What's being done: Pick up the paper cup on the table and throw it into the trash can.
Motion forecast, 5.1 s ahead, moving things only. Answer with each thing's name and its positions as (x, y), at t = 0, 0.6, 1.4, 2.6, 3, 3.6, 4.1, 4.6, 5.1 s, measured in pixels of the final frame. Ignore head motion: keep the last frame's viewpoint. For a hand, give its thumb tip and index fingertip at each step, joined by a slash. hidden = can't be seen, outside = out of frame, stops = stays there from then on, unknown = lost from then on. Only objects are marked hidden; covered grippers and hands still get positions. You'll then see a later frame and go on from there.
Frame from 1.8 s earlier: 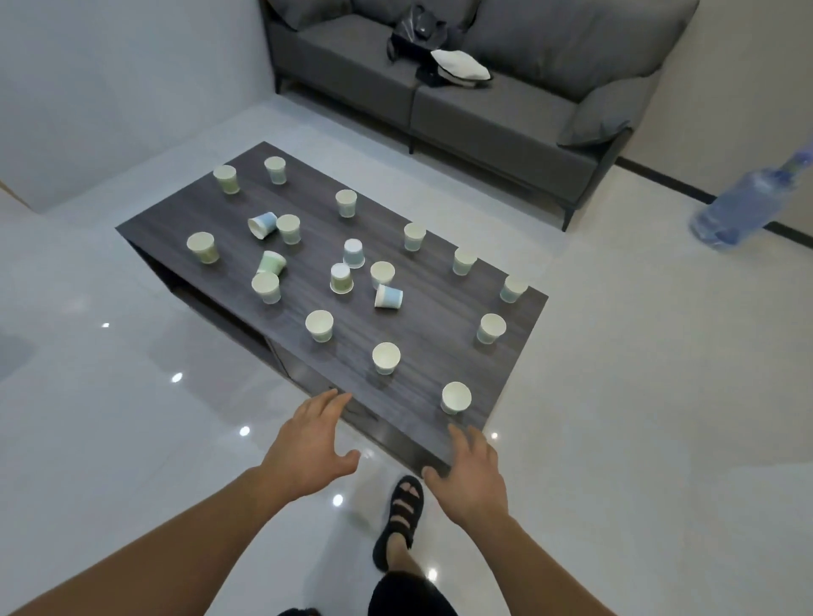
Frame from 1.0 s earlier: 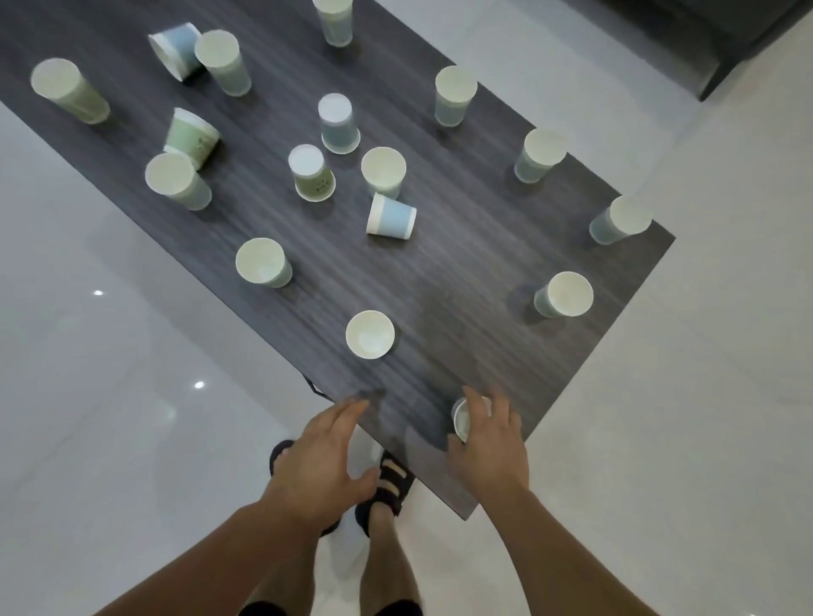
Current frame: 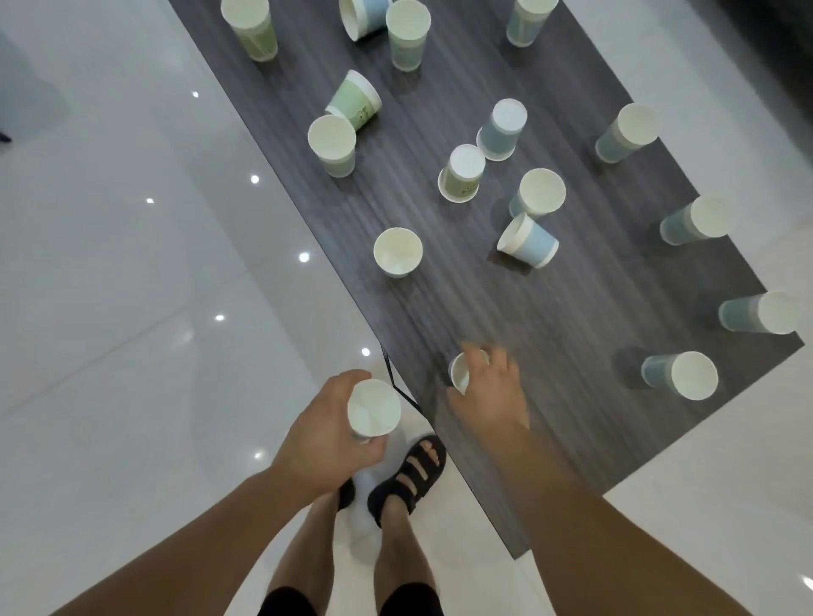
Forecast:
white and blue paper cup: (373, 409) (318, 409) outside hidden hidden hidden outside outside outside
white and blue paper cup: (465, 371) (453, 390) outside hidden hidden outside outside outside outside
left hand: (389, 439)/(373, 379) (337, 449)/(305, 358) outside unknown
right hand: (452, 385)/(465, 340) (443, 409)/(458, 349) outside unknown

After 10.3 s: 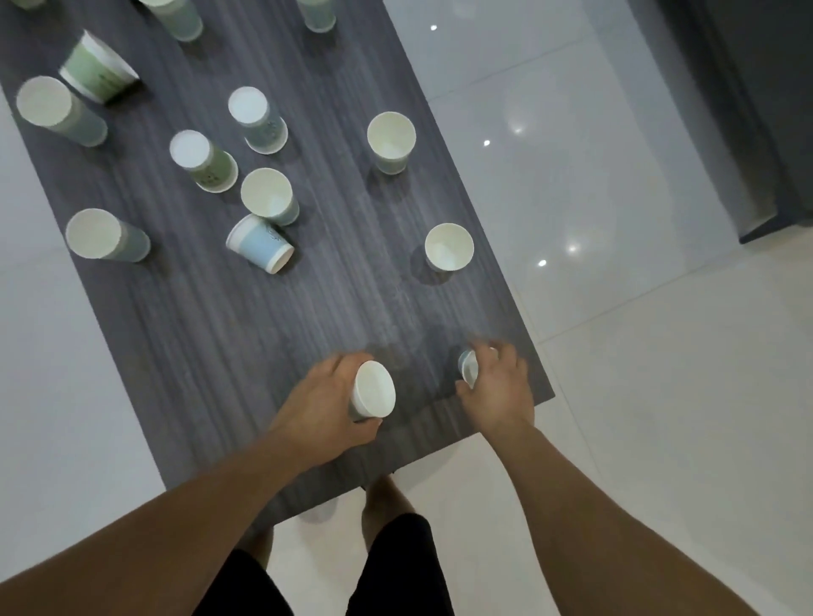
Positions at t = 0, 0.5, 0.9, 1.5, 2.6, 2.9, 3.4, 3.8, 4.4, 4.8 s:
white and blue paper cup: (372, 390) (181, 471) outside outside hidden hidden outside outside outside outside
white and blue paper cup: (473, 367) (291, 442) outside outside hidden hidden outside outside outside outside
left hand: (381, 421)/(372, 357) (198, 532)/(115, 425) outside unknown
right hand: (457, 379)/(473, 338) (282, 465)/(286, 382) outside unknown

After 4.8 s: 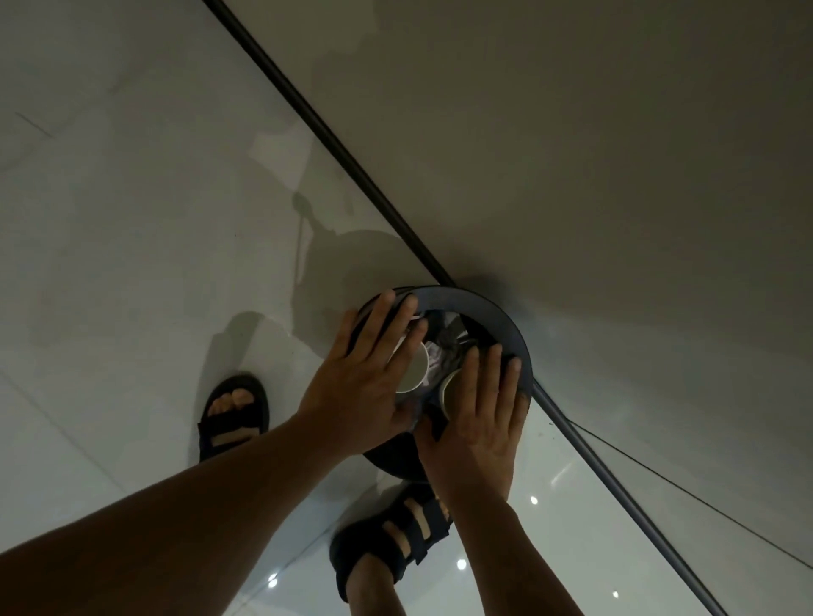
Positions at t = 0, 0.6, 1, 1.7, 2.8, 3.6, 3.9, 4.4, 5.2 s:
left hand: (418, 402)/(415, 322) outside/(443, 335) unknown
right hand: (420, 405)/(479, 351) outside/(650, 493) unknown

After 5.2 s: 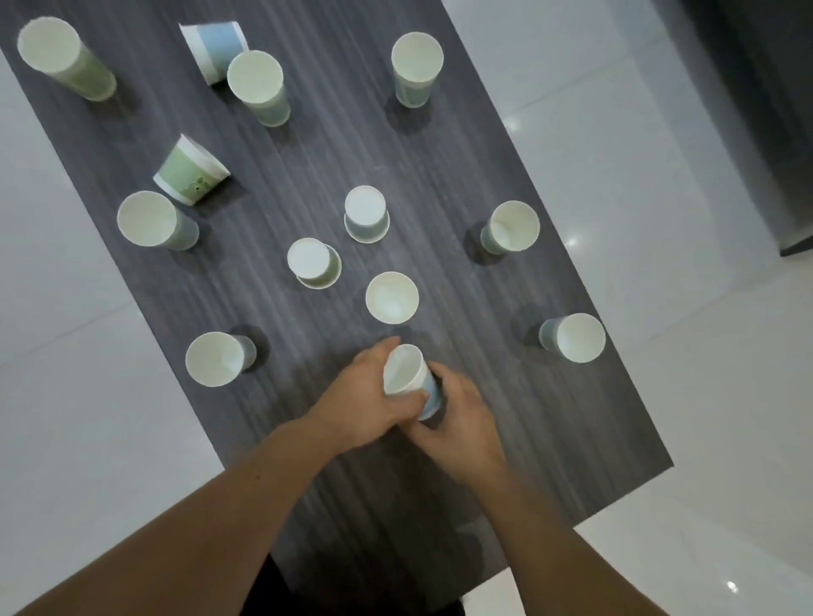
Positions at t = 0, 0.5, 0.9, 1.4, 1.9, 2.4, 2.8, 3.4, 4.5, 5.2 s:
white and blue paper cup: (412, 380) (494, 369) (459, 427) outside hidden hidden hidden hidden outside outside
white and blue paper cup: (573, 337) (573, 337) (519, 417) outside outside hidden hidden hidden outside outside
left hand: (423, 396)/(397, 336) (514, 402)/(497, 332) (487, 468)/(450, 387) outside unknown
right hand: (396, 415)/(419, 363) (552, 359)/(587, 299) (519, 449)/(531, 388) outside outside unknown

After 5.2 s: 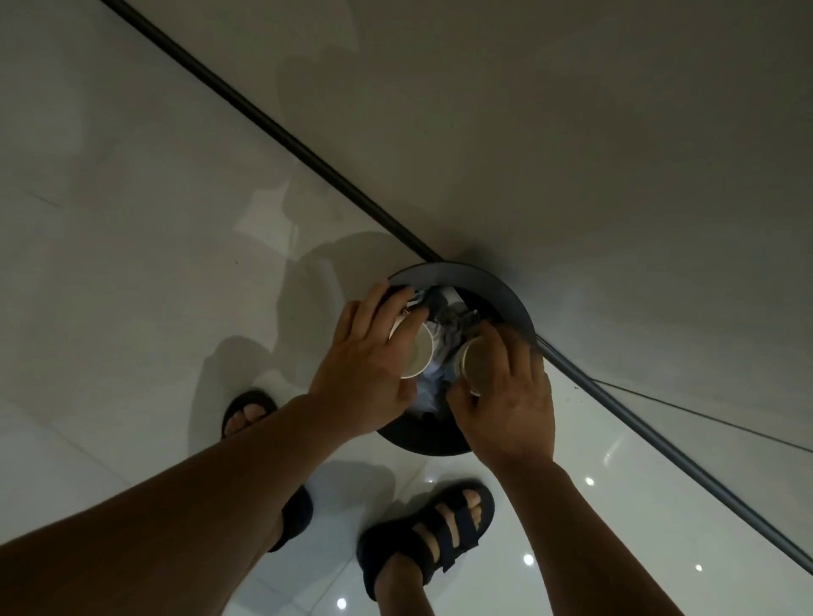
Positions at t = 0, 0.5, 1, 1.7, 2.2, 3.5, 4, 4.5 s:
left hand: (411, 380)/(418, 312) (420, 396)/(415, 293) unknown
right hand: (455, 381)/(484, 333) (441, 388)/(499, 319) unknown

